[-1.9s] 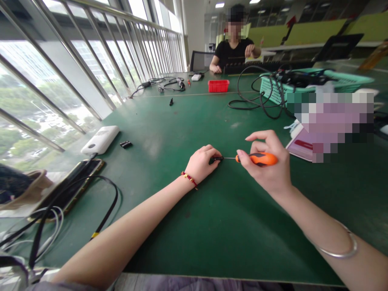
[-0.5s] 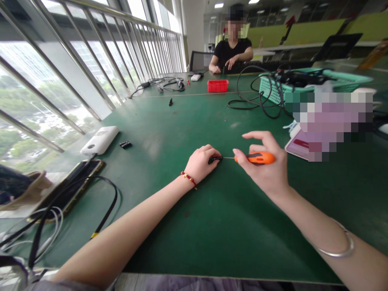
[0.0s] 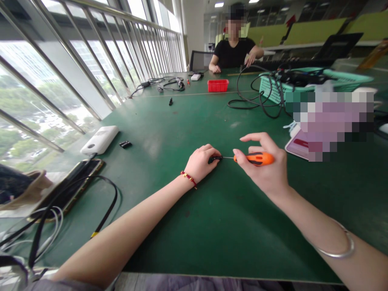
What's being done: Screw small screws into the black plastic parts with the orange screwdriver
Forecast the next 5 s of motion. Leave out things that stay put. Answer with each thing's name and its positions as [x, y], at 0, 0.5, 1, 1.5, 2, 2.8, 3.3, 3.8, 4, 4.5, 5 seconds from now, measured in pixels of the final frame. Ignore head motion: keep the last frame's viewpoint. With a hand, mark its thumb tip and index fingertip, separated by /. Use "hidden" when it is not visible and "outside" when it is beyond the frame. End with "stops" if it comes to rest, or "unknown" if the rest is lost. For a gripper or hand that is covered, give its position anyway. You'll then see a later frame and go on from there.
orange and black screwdriver: [253, 158] [253, 158] [253, 159] [250, 155] [252, 162] [246, 163] stops
left hand: [216, 160]/[220, 159] [216, 160]/[221, 159] [216, 160]/[221, 159] [216, 160]/[220, 158] [216, 160]/[220, 159] [217, 160]/[220, 160] [216, 160]/[220, 159] [216, 161]/[213, 160] stops
right hand: [235, 153]/[243, 142] [236, 153]/[242, 143] [237, 153]/[242, 143] [238, 154]/[243, 140] [238, 157]/[242, 163] [233, 160]/[237, 158] [233, 160]/[239, 160] [235, 158]/[242, 162] [236, 157]/[243, 156] [235, 153]/[240, 151] [233, 156]/[238, 150]

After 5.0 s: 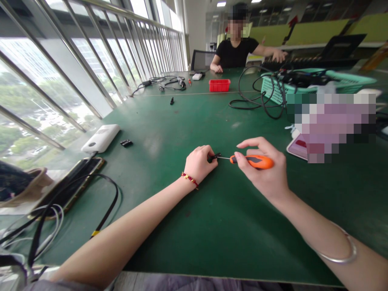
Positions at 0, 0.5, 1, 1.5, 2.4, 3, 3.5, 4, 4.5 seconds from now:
orange and black screwdriver: [250, 161] [249, 162] [249, 161] [256, 152] [230, 155] stops
small black plastic part: [214, 157] [214, 158] [214, 157] [214, 157] [220, 159] stops
left hand: [214, 161]/[213, 160] [214, 160]/[212, 160] [214, 160]/[212, 160] [215, 160]/[213, 156] [222, 162]/[223, 160] stops
right hand: [235, 156]/[240, 150] [235, 157]/[241, 146] [236, 156]/[240, 152] [249, 145]/[250, 149] [228, 161]/[224, 158] stops

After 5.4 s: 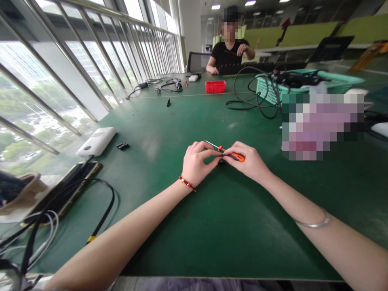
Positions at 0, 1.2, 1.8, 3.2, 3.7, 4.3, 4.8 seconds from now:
orange and black screwdriver: [229, 153] [229, 150] [242, 139] [237, 143] [237, 143] [237, 142] [226, 156]
small black plastic part: [221, 160] [221, 161] [221, 163] [137, 161] [138, 161] [145, 162] [214, 163]
left hand: [220, 157]/[220, 155] [220, 156]/[220, 152] [221, 165]/[221, 164] [135, 162]/[132, 162] [137, 163]/[134, 163] [147, 163]/[144, 163] [218, 165]/[219, 163]
right hand: [225, 158]/[223, 157] [226, 156]/[224, 154] [240, 143]/[234, 143] [236, 146]/[230, 147] [236, 146]/[231, 147] [235, 148]/[230, 146] [224, 162]/[222, 162]

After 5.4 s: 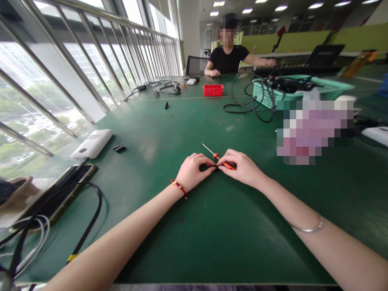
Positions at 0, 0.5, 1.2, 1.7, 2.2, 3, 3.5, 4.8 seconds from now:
orange and black screwdriver: [221, 160] [221, 160] [240, 143] [251, 151] [249, 150] [253, 156] [252, 153] [239, 154]
small black plastic part: [210, 167] [211, 167] [212, 167] [212, 168] [212, 168] [212, 167] [210, 165] [205, 159]
left hand: [215, 168]/[216, 167] [214, 168]/[215, 167] [215, 170]/[215, 167] [214, 170]/[216, 169] [212, 171]/[216, 168] [211, 170]/[214, 165] [209, 169]/[213, 162] [203, 162]/[207, 158]
right hand: [221, 168]/[218, 167] [221, 167]/[218, 167] [235, 149]/[235, 143] [243, 147]/[247, 152] [242, 146]/[247, 151] [239, 146]/[242, 146] [240, 144]/[242, 143] [232, 150]/[238, 142]

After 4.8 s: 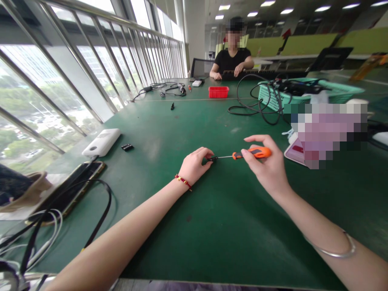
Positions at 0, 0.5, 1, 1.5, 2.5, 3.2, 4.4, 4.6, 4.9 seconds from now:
orange and black screwdriver: [248, 154] [247, 151] [248, 152] [248, 155] [246, 162] [246, 162] [243, 165] [242, 158] [241, 165]
right hand: [241, 151]/[246, 143] [240, 153]/[247, 141] [240, 153]/[250, 137] [239, 153]/[247, 138] [242, 157]/[242, 164] [242, 157]/[242, 164] [233, 163]/[235, 156] [235, 162]/[241, 144] [233, 165]/[234, 154]

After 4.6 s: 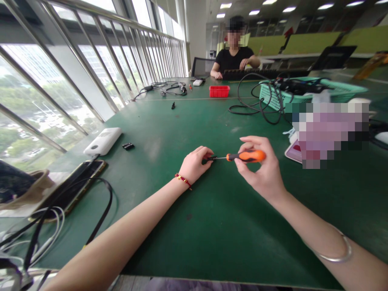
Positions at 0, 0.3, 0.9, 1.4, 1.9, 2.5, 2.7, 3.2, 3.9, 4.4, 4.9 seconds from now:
orange and black screwdriver: [242, 157] [241, 164] [239, 158] [238, 158] [241, 164] [244, 164] [242, 163] [241, 164] [237, 169] [238, 169] [225, 180]
right hand: [235, 161]/[241, 143] [233, 164]/[234, 153] [234, 164]/[234, 149] [232, 165]/[234, 148] [233, 163]/[236, 144] [234, 160]/[235, 152] [235, 160]/[236, 151] [235, 162]/[237, 151] [229, 165]/[239, 145] [228, 165]/[236, 148] [223, 167]/[231, 149]

